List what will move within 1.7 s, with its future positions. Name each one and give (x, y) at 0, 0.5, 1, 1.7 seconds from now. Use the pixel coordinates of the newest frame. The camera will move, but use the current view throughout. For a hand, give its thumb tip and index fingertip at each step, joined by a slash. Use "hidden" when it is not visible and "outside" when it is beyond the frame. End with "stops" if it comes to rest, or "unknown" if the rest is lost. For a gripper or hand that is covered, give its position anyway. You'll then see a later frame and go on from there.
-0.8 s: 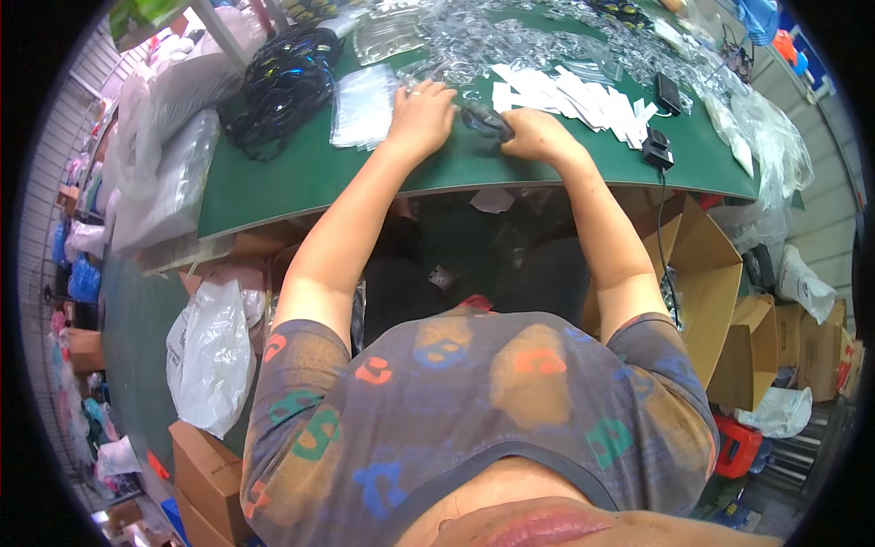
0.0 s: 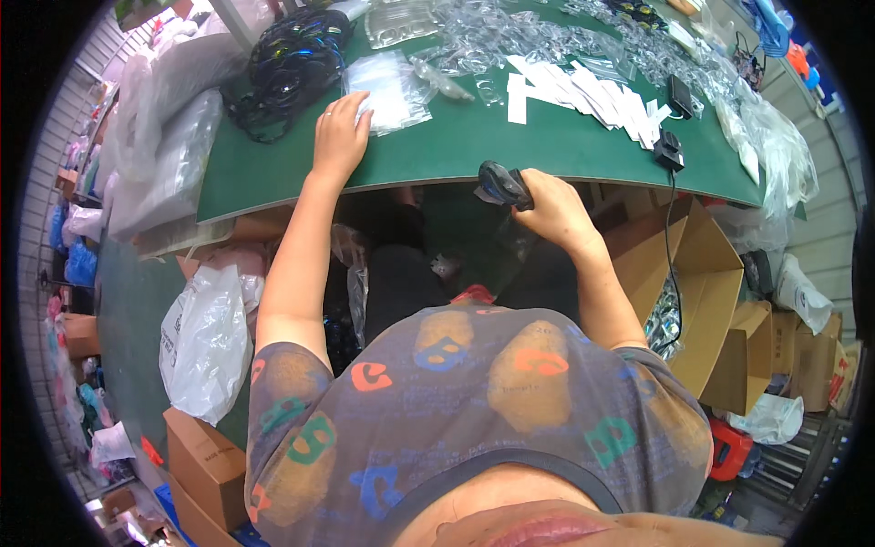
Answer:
coiled black cable bundle: (503, 186) (508, 199) (513, 205) (481, 242)
small clear plastic bag: hidden hidden (409, 169) (461, 248)
left hand: (374, 112)/(367, 99) (461, 138)/(446, 122) (417, 188)/(416, 182) (445, 249)/(450, 243)
right hand: (519, 208)/(527, 190) (521, 225)/(530, 206) (520, 230)/(527, 213) (483, 265)/(481, 237)

